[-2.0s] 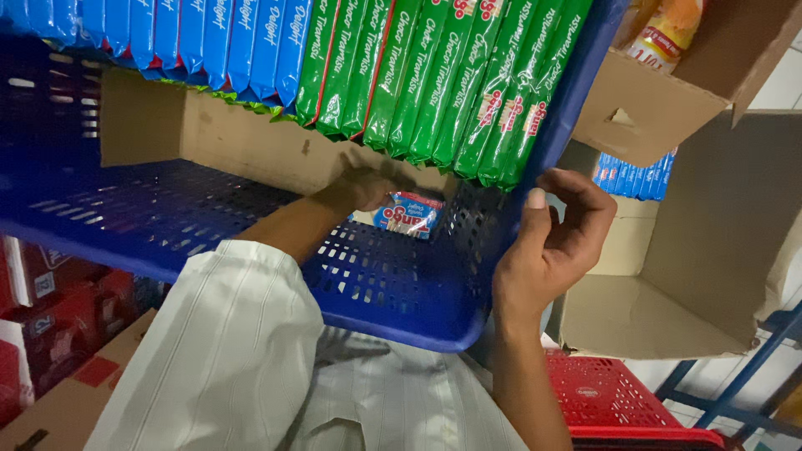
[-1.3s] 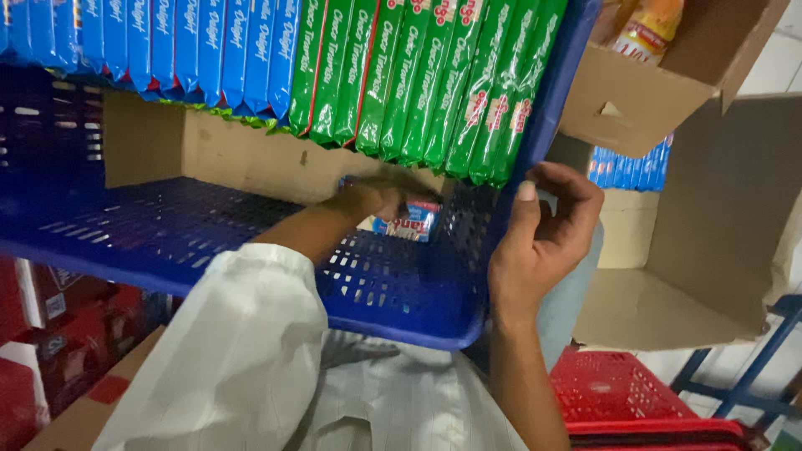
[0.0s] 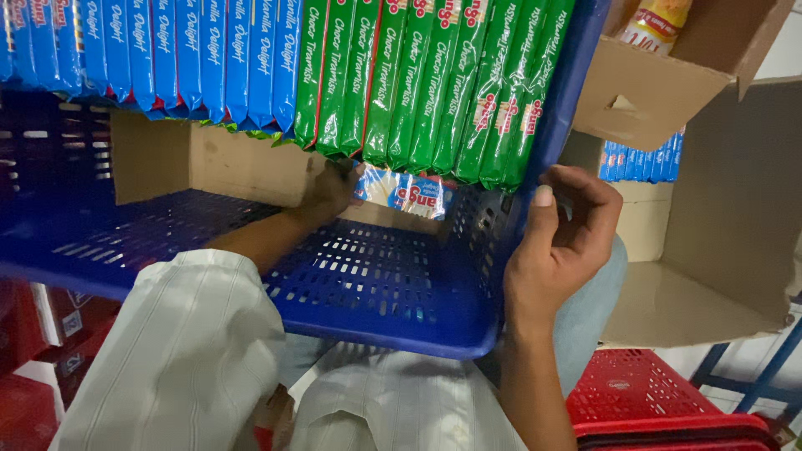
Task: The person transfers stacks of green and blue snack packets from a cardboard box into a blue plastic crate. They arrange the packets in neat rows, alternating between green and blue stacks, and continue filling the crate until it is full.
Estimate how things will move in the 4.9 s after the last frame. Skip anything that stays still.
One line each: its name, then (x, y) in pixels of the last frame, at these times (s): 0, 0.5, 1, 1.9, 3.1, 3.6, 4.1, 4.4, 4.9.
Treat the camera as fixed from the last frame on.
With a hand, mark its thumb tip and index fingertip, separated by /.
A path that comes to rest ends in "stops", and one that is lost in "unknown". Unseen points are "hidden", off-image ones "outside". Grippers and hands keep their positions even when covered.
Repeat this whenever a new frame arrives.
blue Tango wafer packet stack: hidden hidden hidden hidden (664, 146) (674, 143) (699, 157) (782, 193) (589, 276)
left hand: (364, 182)/(351, 172) (427, 249)/(406, 249) (425, 225)/(414, 227) (431, 245)/(419, 238) unknown
right hand: (546, 188)/(564, 179) (550, 188)/(569, 180) (549, 187)/(569, 177) (587, 213)/(601, 202) (670, 192)/(656, 200) (664, 161)/(700, 173) (687, 176)/(725, 169) (748, 227)/outside (606, 380)/(633, 429)

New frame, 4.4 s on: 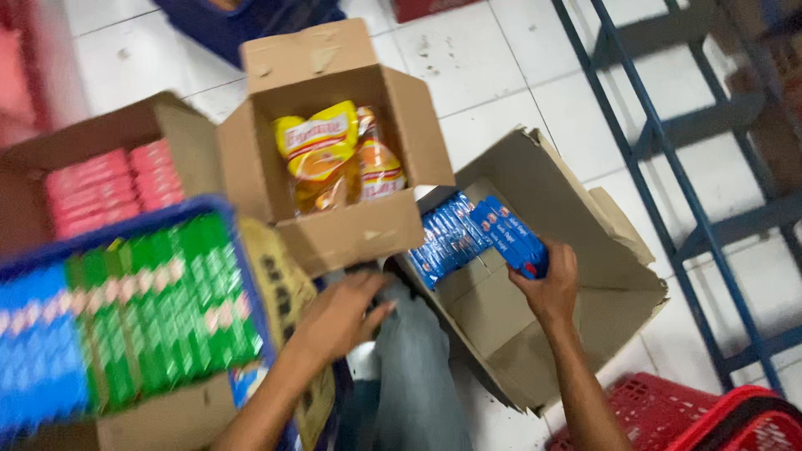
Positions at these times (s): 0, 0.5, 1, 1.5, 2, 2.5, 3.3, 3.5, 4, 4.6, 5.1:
blue Tango wafer packet stack: (509, 236) outside outside (134, 449) (120, 443) (199, 419) (248, 384) (245, 388) (260, 382) (246, 383) (246, 383)
left hand: (388, 304)/(391, 281) outside/(158, 384) outside/(110, 434) (95, 446)/(92, 441) (113, 449)/(132, 429) (189, 426)/(206, 395) (243, 386)/(257, 368) (241, 380)/(231, 371) (270, 394)/(269, 399) (324, 412)/(318, 410) (349, 407)/(342, 403)
right hand: (510, 268)/(539, 237) outside outside outside/(194, 450) outside/(202, 439) outside/(207, 443) outside/(206, 441) outside/(214, 436) (242, 446)/(259, 404) (250, 441)/(271, 409) (245, 440)/(269, 408)

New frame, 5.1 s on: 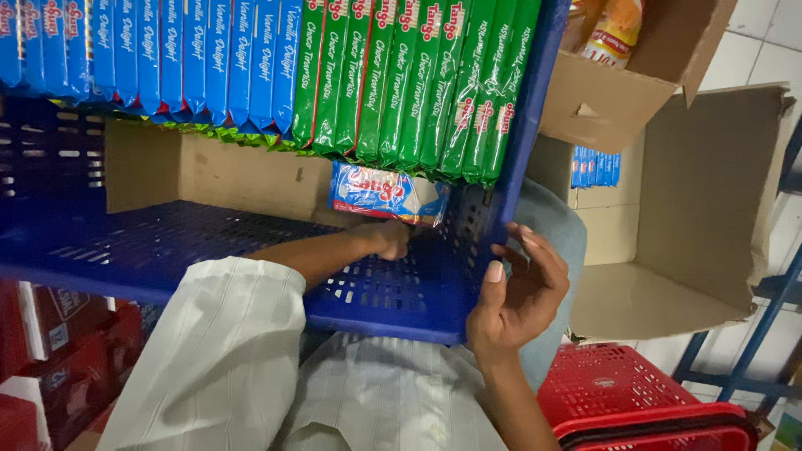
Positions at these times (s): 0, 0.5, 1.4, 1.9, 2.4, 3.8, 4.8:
blue Tango wafer packet stack: hidden hidden (617, 156) (626, 153) (619, 156) (354, 261) (372, 245)
left hand: (408, 254)/(398, 247) (444, 247)/(419, 251) (483, 189)/(497, 195) unknown
right hand: (495, 264)/(527, 246) (581, 259)/(595, 248) (620, 198)/(617, 204) (623, 173)/(644, 170) (603, 187)/(635, 177) (397, 312)/(407, 241) (410, 266)/(399, 244)

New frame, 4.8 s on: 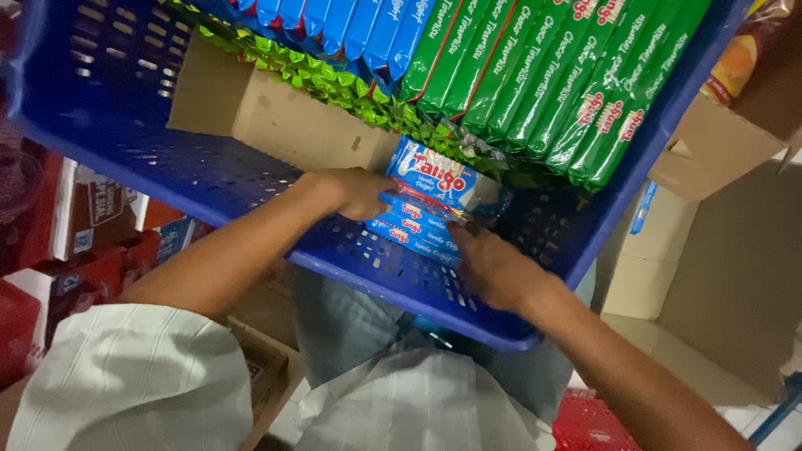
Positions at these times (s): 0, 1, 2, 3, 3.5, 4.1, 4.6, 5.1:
blue Tango wafer packet stack: (419, 228) (415, 234) (418, 222) (430, 231) (421, 229) (436, 233) stops
left hand: (386, 204)/(392, 192) (411, 180)/(401, 173) (397, 217)/(379, 193) (406, 241)/(436, 254) (409, 238)/(441, 248) (404, 242)/(428, 253) (417, 239)/(443, 247) (414, 237)/(440, 243)
right hand: (456, 258)/(448, 234) (401, 223)/(416, 209) (455, 268)/(462, 262) (672, 299)/(670, 279) (643, 300)/(639, 277) (670, 327)/(669, 306) (658, 327)/(659, 305) (658, 340)/(659, 317)

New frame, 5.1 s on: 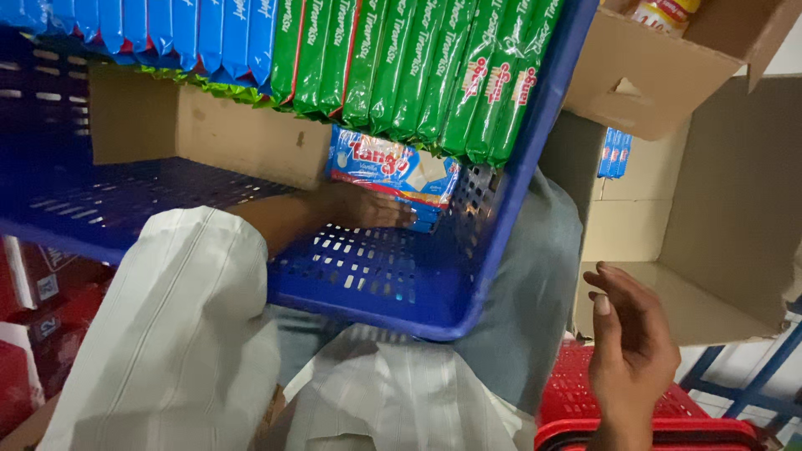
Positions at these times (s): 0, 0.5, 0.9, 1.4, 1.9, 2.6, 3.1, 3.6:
left hand: (380, 221)/(406, 223) (363, 213)/(391, 215) (359, 211)/(390, 215) (385, 231)/(405, 229) (398, 225)/(420, 227) (336, 205)/(365, 205) (283, 207)/(342, 210) (329, 206)/(362, 211)
right hand: (605, 300)/(604, 276) (620, 306)/(617, 281) (623, 310)/(617, 283) (609, 315)/(608, 291) (608, 314)/(607, 288) (616, 320)/(610, 296) (603, 315)/(600, 292) (607, 320)/(602, 294)

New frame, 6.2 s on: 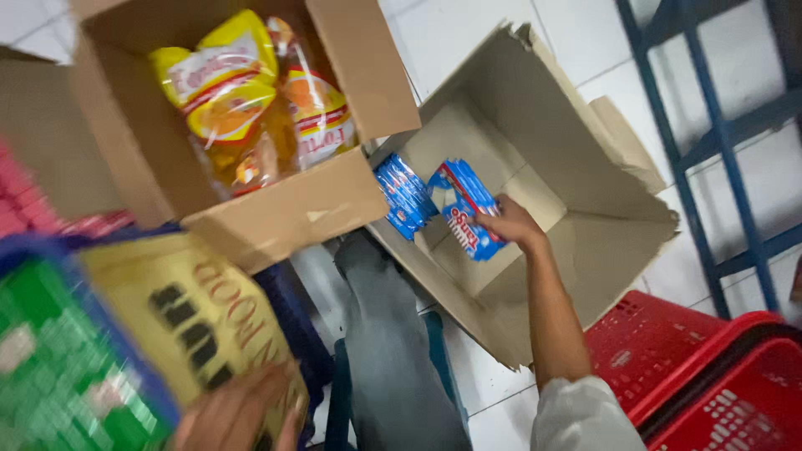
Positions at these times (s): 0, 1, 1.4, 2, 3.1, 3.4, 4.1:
blue Tango wafer packet stack: (467, 209) outside outside (242, 440) (254, 449) (258, 445) outside
left hand: (293, 400)/(287, 370) outside outside outside outside/(267, 450) outside/(275, 449) outside
right hand: (470, 218)/(487, 204) outside outside (319, 425)/(327, 415) outside outside outside

